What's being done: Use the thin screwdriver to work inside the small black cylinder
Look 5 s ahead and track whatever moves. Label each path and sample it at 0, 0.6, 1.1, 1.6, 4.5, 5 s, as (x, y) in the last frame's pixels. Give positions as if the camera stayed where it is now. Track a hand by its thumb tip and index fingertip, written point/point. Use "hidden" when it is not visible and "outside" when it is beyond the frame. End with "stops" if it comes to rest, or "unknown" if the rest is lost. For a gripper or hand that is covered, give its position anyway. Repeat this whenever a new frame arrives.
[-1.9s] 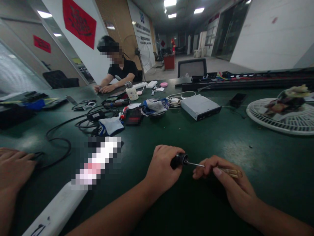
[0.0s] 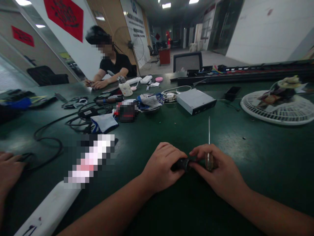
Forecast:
small black cylinder: (181, 164) (173, 154) (172, 153) (173, 155) (185, 171) (185, 170)
thin screwdriver with amber handle: (209, 147) (213, 150) (206, 167) (206, 167) hidden hidden
left hand: (184, 166)/(187, 161) (174, 156)/(175, 149) (174, 155)/(176, 149) (174, 156)/(178, 151) (192, 173)/(183, 165) (191, 171)/(183, 166)
right hand: (193, 163)/(199, 160) (215, 162)/(202, 155) (203, 165)/(194, 171) (202, 163)/(194, 170) unknown

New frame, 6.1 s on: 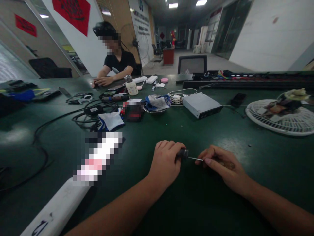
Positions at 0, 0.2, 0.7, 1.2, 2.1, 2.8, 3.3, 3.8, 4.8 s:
small black cylinder: (182, 153) (180, 152) (181, 151) (178, 149) (178, 147) (188, 160) (188, 163) (179, 154) (180, 156)
thin screwdriver with amber handle: (210, 162) (210, 157) (209, 155) (215, 153) (201, 157) (212, 152) (208, 153) (215, 164) (213, 164)
small round black insert: hidden (185, 153) (186, 151) (188, 154) (192, 160) (196, 157) hidden hidden hidden
left hand: (178, 155)/(185, 150) (179, 155)/(185, 150) (178, 155)/(185, 148) (175, 153)/(183, 146) (179, 151)/(181, 145) (190, 165)/(195, 157) (190, 167)/(197, 159) (178, 157)/(181, 150) (179, 159)/(184, 155)
right hand: (204, 159)/(205, 164) (205, 156)/(205, 159) (203, 155)/(201, 157) (217, 144)/(210, 150) (197, 167)/(196, 165) (201, 160)/(205, 159) (198, 163)/(201, 159) (215, 158)/(203, 165) (210, 158)/(203, 168)

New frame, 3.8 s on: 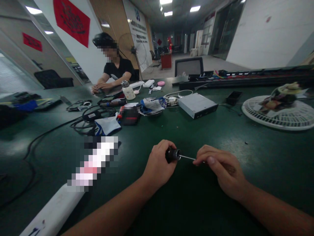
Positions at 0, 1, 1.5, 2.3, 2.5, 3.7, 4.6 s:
thin screwdriver with amber handle: (206, 163) (205, 163) (205, 160) (206, 161) (206, 164) (206, 163) (200, 159)
left hand: (173, 159)/(175, 150) (173, 160)/(178, 155) (173, 158)/(177, 156) (173, 159)/(178, 157) (173, 159)/(177, 157) (172, 160)/(178, 158) (171, 155)/(174, 149)
right hand: (206, 156)/(195, 165) (201, 157)/(195, 168) (201, 154)/(195, 166) (202, 155)/(196, 167) (203, 157)/(197, 170) (200, 156)/(197, 171) (196, 167)/(194, 166)

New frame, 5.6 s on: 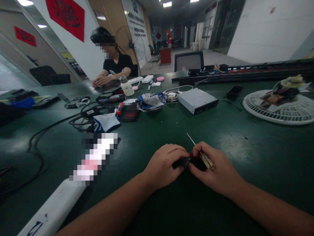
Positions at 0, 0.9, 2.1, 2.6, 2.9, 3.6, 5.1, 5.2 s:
small black cylinder: (182, 162) (172, 153) (173, 153) (172, 152) (173, 154) (175, 153) (168, 144) (168, 142)
thin screwdriver with amber handle: (200, 151) (202, 163) (203, 165) (203, 164) (204, 165) (206, 155) (196, 162) (191, 167)
small round black insert: (194, 166) (194, 166) (194, 166) (194, 166) (194, 166) (194, 166) (194, 166) (182, 173)
left hand: (184, 165)/(190, 159) (173, 154)/(175, 149) (172, 153)/(174, 149) (172, 153)/(175, 149) (173, 154)/(176, 150) (175, 155)/(178, 149) (167, 147)/(172, 139) (168, 146)/(171, 139)
right hand: (191, 164)/(195, 159) (199, 161)/(188, 165) (197, 163)/(190, 171) (198, 162)/(190, 169) (198, 163)/(192, 172) (203, 148)/(196, 160) (185, 176)/(187, 171) (185, 181)/(186, 178)

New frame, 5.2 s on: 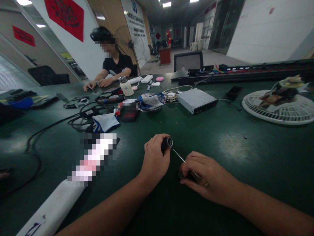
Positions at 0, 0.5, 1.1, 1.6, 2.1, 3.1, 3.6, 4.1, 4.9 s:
small black cylinder: (167, 142) (177, 151) (181, 159) (180, 156) (180, 161) (172, 154) (173, 154) (175, 156) (176, 158)
thin screwdriver with amber handle: (190, 168) (205, 148) (206, 149) (203, 147) (199, 147) (203, 161) (203, 158) (216, 164) (209, 157)
small round black insert: (181, 174) (187, 155) (188, 158) (187, 156) hidden hidden hidden hidden hidden
left hand: (167, 146)/(171, 139) (177, 154)/(183, 147) (184, 164)/(188, 156) (185, 162)/(187, 153) (182, 167)/(188, 159) (174, 156)/(177, 151) (174, 156)/(178, 152) (176, 158)/(180, 155) (177, 159)/(180, 156)
right hand: (184, 182)/(185, 178) (194, 157)/(200, 156) (192, 157)/(200, 157) (192, 160)/(198, 157) (190, 160)/(191, 153) (200, 157)/(194, 168) (199, 151)/(195, 164) (214, 153)/(210, 172) (206, 145)/(206, 166)

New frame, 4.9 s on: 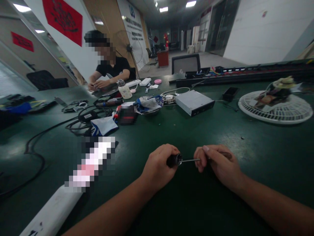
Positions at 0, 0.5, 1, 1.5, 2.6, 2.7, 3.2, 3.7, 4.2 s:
small black cylinder: (175, 160) (174, 160) (171, 151) (175, 152) (170, 149) (170, 151) (173, 153) stops
thin screwdriver with amber handle: (207, 158) (203, 168) (200, 153) (204, 147) (207, 160) (204, 162) (204, 162) (204, 159) (209, 150)
small round black insert: hidden (183, 163) (185, 164) (187, 153) hidden hidden hidden hidden hidden
left hand: (175, 161)/(179, 158) (174, 160)/(180, 159) (170, 154)/(175, 146) (175, 154)/(181, 144) (171, 153)/(172, 145) (172, 155)/(174, 147) (173, 156)/(178, 150) (174, 156)/(178, 151) (169, 155)/(176, 149)
right hand: (203, 146)/(204, 168) (197, 160)/(198, 177) (190, 158)/(186, 158) (191, 157)/(198, 157) (216, 155)/(195, 162) (206, 159)/(194, 168) (200, 155)/(194, 169) (201, 150)/(195, 164) (203, 146)/(200, 155)

